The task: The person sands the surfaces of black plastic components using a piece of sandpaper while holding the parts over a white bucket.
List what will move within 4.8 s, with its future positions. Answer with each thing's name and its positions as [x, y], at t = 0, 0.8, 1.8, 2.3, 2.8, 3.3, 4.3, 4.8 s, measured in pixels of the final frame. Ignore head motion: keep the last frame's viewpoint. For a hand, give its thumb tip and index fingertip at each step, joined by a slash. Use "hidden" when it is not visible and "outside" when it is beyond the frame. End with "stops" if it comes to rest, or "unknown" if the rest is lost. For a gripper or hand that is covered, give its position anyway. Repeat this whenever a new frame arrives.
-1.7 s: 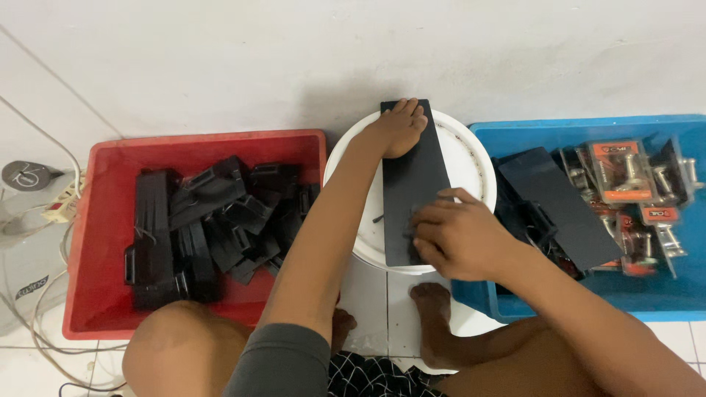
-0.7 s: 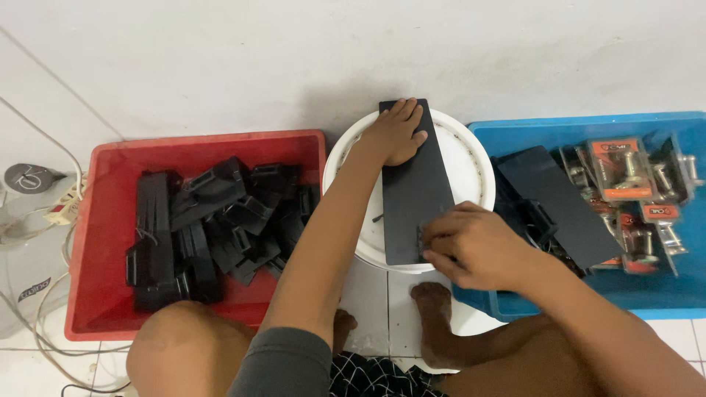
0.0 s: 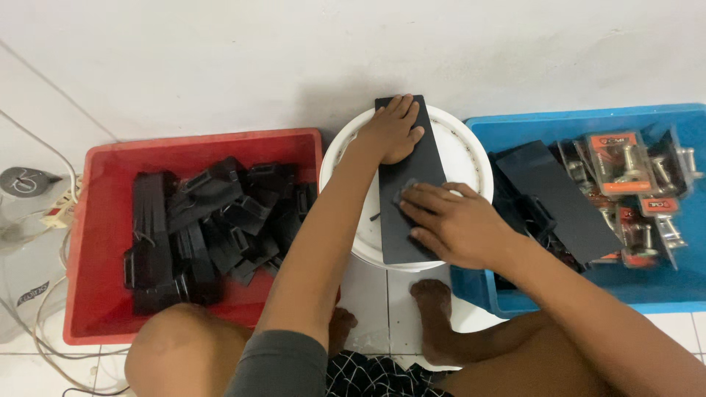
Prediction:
black plastic trowel plate: [411, 179] [411, 179] [413, 177] [413, 177] [429, 169] [558, 172] [516, 223] [503, 224]
small dark square of sandpaper: [409, 195] [435, 222] [453, 171] [445, 171] [438, 171] [431, 172] stops
left hand: [422, 127]/[417, 105] [420, 127]/[416, 106] [402, 134]/[392, 106] [397, 164]/[373, 136] [405, 162]/[382, 133] [528, 159]/[499, 128] [532, 271]/[505, 243] [531, 280]/[525, 283]
right hand: [412, 231]/[402, 208] [449, 249]/[444, 245] [472, 166]/[465, 158] [438, 174]/[440, 178] [470, 162]/[447, 159] [567, 175]/[541, 181] [522, 229]/[528, 237] [503, 233]/[507, 222]

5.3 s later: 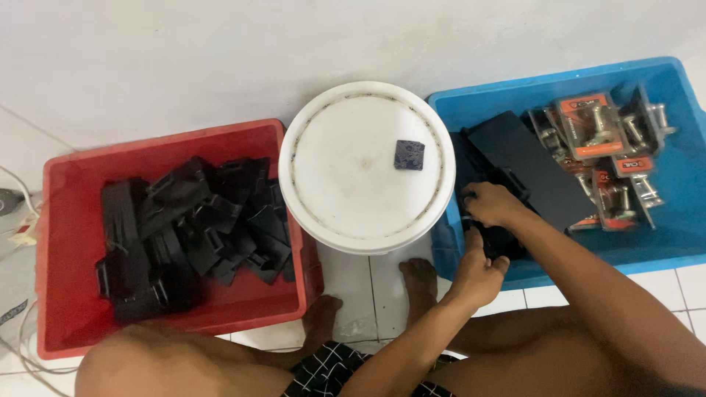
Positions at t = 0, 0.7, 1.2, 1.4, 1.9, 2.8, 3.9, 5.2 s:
left hand: [509, 258]/[476, 228] [253, 284]/[242, 266] [191, 286]/[184, 300] [203, 275]/[204, 296] [235, 263]/[247, 272] [201, 265]/[239, 269] [222, 283]/[240, 272] [221, 270]/[238, 281]
right hand: [463, 201]/[461, 196] [303, 190]/[290, 179] [203, 280]/[214, 272] [216, 255]/[233, 252] [253, 244]/[267, 242] [256, 254]/[272, 248] [236, 272]/[242, 262] [249, 260]/[255, 253]

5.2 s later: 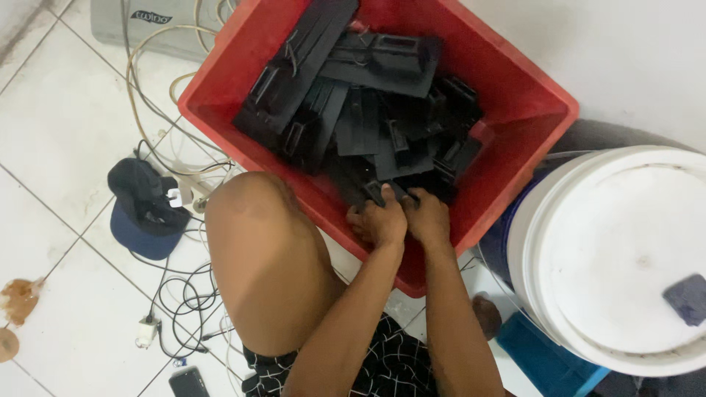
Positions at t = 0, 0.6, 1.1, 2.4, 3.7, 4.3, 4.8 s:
small dark square of sandpaper: [688, 300] [688, 300] [688, 300] [688, 300] outside outside outside
black plastic trowel plate with white speck: [371, 192] [403, 226] [464, 287] [672, 281] outside [690, 287] [683, 286]
left hand: [385, 187]/[379, 202] [415, 227]/[402, 237] [500, 362]/[467, 326] [653, 374]/[650, 309] [621, 389]/[704, 299] [646, 354]/[656, 345] [628, 373]/[624, 368]
right hand: [406, 196]/[409, 191] [444, 237]/[439, 226] [530, 348]/[525, 318] [626, 355]/[631, 335] outside outside outside

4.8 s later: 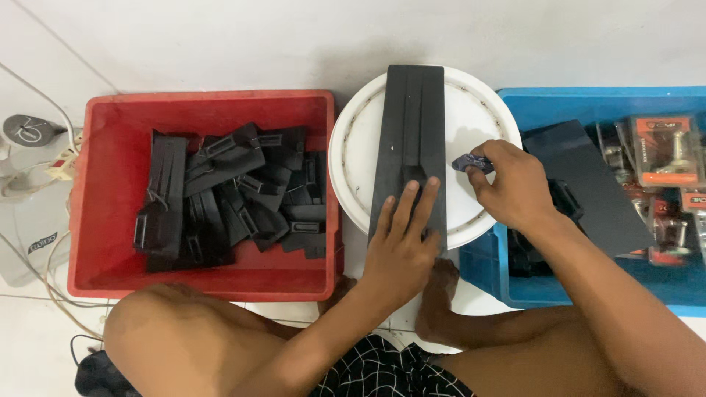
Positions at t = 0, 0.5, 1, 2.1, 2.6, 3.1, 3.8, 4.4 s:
small dark square of sandpaper: [471, 163] [453, 178] [439, 190] [448, 183] [444, 192] [447, 214] [444, 211] [442, 156]
left hand: [434, 241]/[429, 239] [431, 271]/[401, 279] [445, 252]/[425, 159] [440, 250]/[425, 159] [437, 249]/[422, 161] [438, 245]/[421, 160] [438, 245]/[418, 164] [440, 245]/[418, 171]
right hand: [474, 167]/[475, 156] [463, 182]/[455, 173] [451, 210]/[438, 199] [458, 213]/[435, 198] [448, 225]/[430, 214] [451, 244]/[434, 227] [452, 245]/[435, 226] [433, 184]/[430, 166]

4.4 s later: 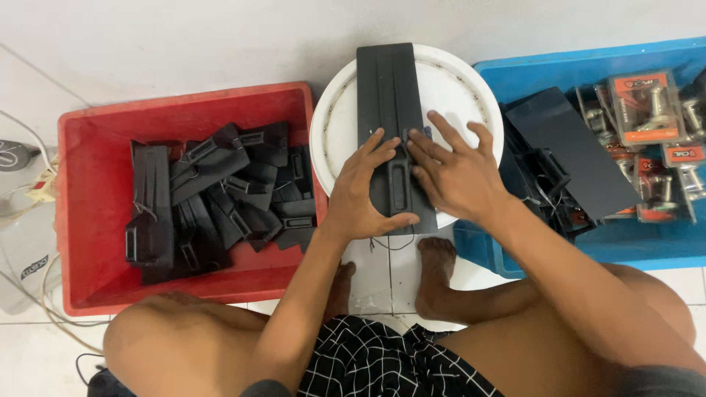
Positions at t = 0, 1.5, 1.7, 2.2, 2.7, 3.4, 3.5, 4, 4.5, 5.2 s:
small dark square of sandpaper: [420, 136] [421, 187] [427, 166] [430, 177] [419, 195] [435, 163] [425, 182] [423, 181] [423, 186] [459, 139]
black plastic trowel plate with white speck: [393, 137] [388, 137] [390, 138] [406, 138] [428, 136] stops
left hand: [425, 224]/[396, 153] [419, 232]/[396, 144] [420, 231]/[397, 147] [414, 228]/[411, 143] [402, 220]/[422, 133] [410, 221]/[417, 138] [413, 214]/[411, 139] [412, 209]/[410, 147] [413, 202]/[411, 143] [419, 223]/[400, 130]
right hand: [414, 164]/[410, 146] [428, 211]/[421, 217] [442, 189]/[423, 183] [440, 208]/[422, 195] [424, 225]/[409, 210] [443, 195]/[428, 184] [429, 212]/[422, 207] [418, 223]/[411, 211] [422, 213]/[429, 213] [460, 145]/[459, 132]

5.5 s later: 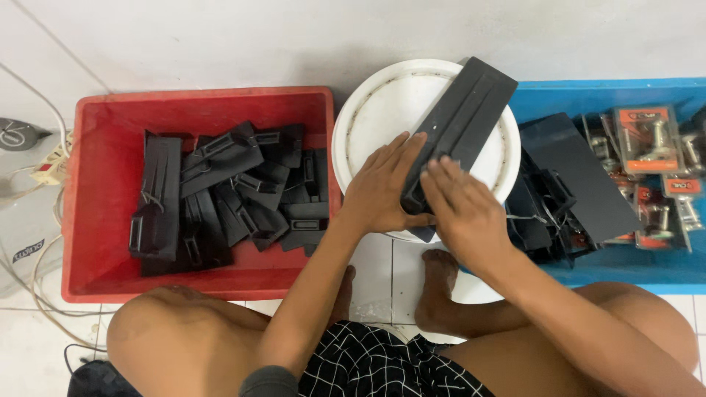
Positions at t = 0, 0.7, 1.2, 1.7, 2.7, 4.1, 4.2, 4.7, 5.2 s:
small dark square of sandpaper: hidden hidden hidden hidden [454, 143] [455, 137] [447, 148] [449, 165] [431, 185]
left hand: [434, 226]/[425, 138] [431, 222]/[430, 142] [430, 222]/[430, 140] [424, 222]/[429, 140] [433, 215]/[432, 137] [426, 212]/[439, 136] stops
right hand: [435, 190]/[423, 177] [437, 180]/[424, 165] [432, 197]/[418, 179] [426, 220]/[405, 199] [469, 153]/[453, 142] [471, 142]/[457, 128] [462, 152]/[448, 148] [463, 172]/[444, 162] [449, 180]/[430, 179]

